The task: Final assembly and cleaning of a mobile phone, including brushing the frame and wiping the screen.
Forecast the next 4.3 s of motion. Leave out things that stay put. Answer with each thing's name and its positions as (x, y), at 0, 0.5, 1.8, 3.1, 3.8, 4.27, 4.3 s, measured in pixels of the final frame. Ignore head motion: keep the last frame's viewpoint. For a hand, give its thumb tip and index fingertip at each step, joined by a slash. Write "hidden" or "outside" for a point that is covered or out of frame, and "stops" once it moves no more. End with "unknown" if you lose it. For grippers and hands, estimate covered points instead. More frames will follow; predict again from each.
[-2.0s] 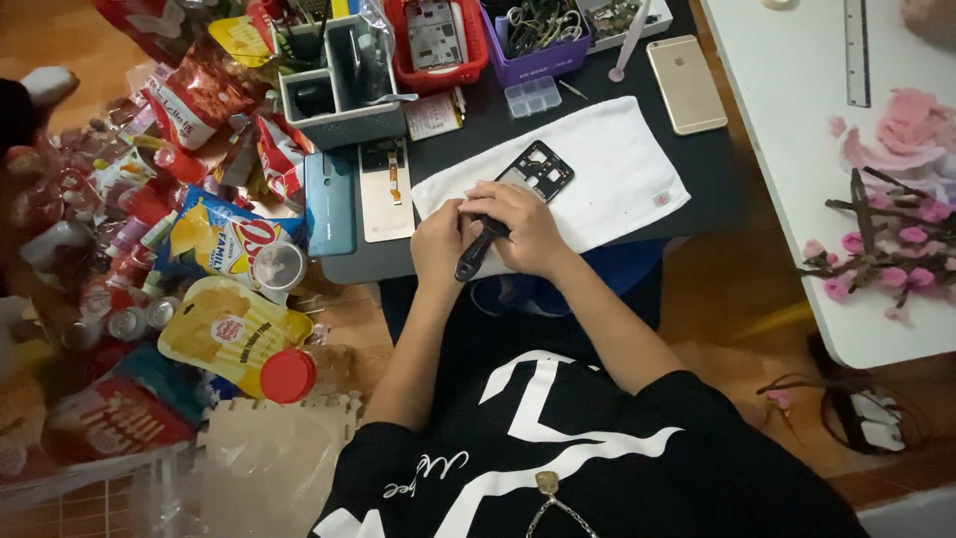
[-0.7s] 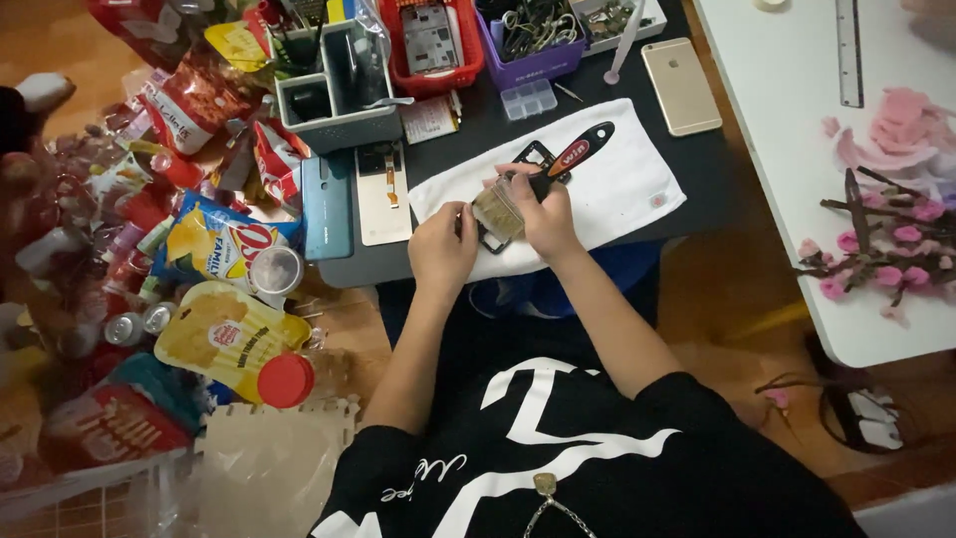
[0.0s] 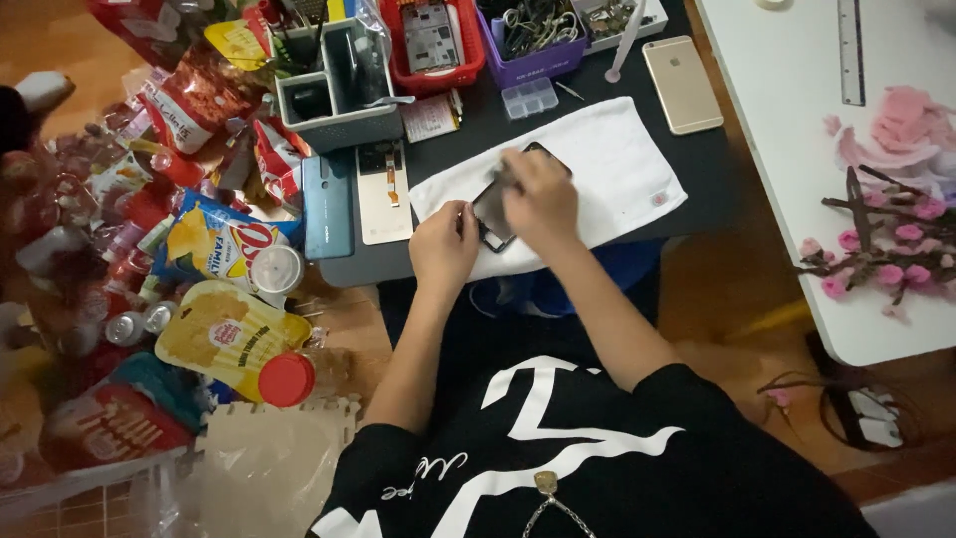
black-handled paintbrush: (509, 175) (522, 180) (535, 192) (509, 207) (493, 225) (486, 237) (486, 236)
right hand: (510, 186)/(505, 159) (500, 177)/(503, 173) (506, 184)/(496, 181) (492, 198)/(484, 183) (475, 221)/(462, 201) (481, 217)/(471, 193) (481, 218)/(470, 194)

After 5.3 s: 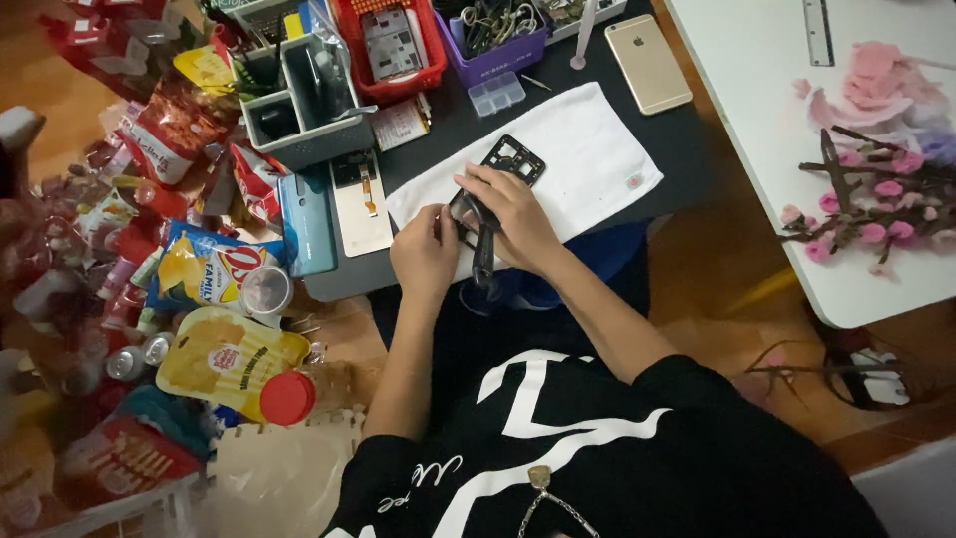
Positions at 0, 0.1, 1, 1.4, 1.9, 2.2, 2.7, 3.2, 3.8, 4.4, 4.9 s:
black-handled paintbrush: (484, 232) (484, 230) (472, 234) (493, 212) (472, 211) (474, 189) (471, 209) (463, 230) (467, 228) (480, 187) (494, 190)
right hand: (462, 215)/(456, 182) (461, 215)/(456, 181) (465, 223)/(449, 187) (472, 193)/(466, 164) (444, 210)/(446, 203) (486, 198)/(466, 171) (454, 207)/(450, 191) (475, 216)/(452, 190) (458, 216)/(447, 197) (453, 188)/(463, 194) (467, 194)/(455, 182)

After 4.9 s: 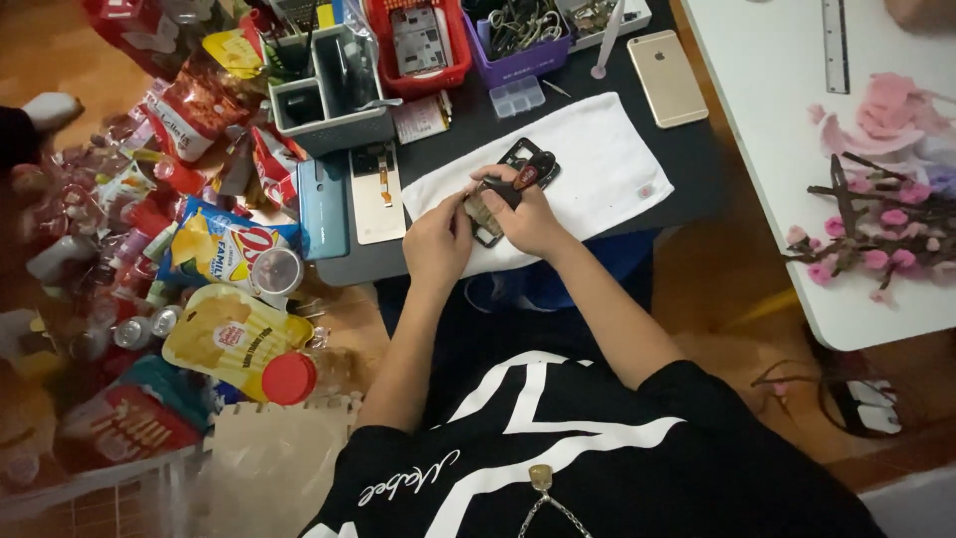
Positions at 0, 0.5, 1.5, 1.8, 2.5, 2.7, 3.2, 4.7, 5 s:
black-handled paintbrush: (508, 188) (491, 188) (466, 215) (496, 168) (471, 209) (501, 184) (500, 199) (504, 195) (506, 192)
left hand: (460, 207)/(466, 194) (462, 212)/(463, 200) (459, 211)/(461, 199) (466, 219)/(463, 198) (484, 241)/(454, 194) (494, 253)/(457, 197) stops
right hand: (481, 191)/(471, 178) (467, 190)/(458, 183) (456, 211)/(455, 195) (484, 168)/(481, 158) (454, 208)/(449, 197) (482, 183)/(478, 173) (472, 195)/(465, 187) stops

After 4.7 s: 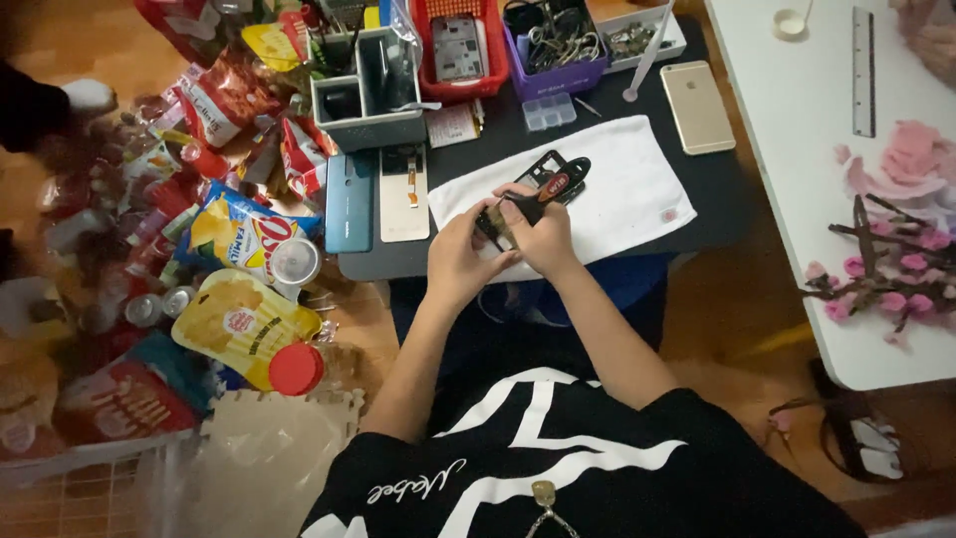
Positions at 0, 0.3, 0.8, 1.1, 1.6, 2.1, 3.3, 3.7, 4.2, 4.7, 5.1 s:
black-handled paintbrush: (533, 203) (535, 200) (533, 193) (534, 188) (550, 198) (556, 202) (494, 226) (493, 227) (532, 203) (534, 195) (531, 209)
right hand: (502, 201)/(495, 194) (503, 196)/(495, 193) (500, 188)/(500, 195) (489, 184)/(513, 198) (521, 198)/(515, 193) (507, 212)/(519, 202) (485, 233)/(485, 214) (509, 237)/(502, 203) (516, 200)/(520, 191) (521, 190)/(525, 195) (495, 222)/(496, 214)

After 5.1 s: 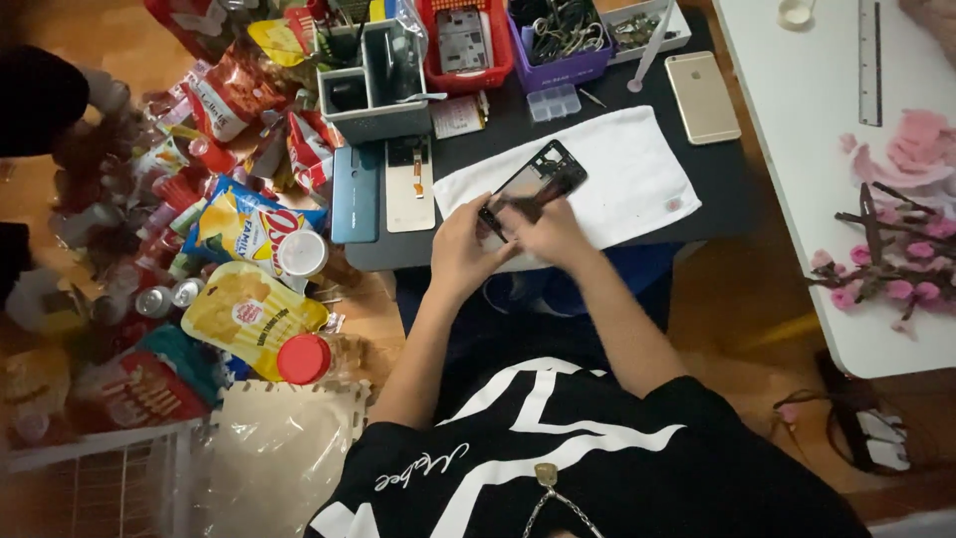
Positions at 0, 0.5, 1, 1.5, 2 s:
black-handled paintbrush: (535, 202) (507, 216) (514, 200) (507, 209) (508, 200)
right hand: (499, 215)/(500, 207) (484, 218)/(483, 207) (486, 207)/(489, 200) (486, 205)/(487, 194) (495, 198)/(502, 187)

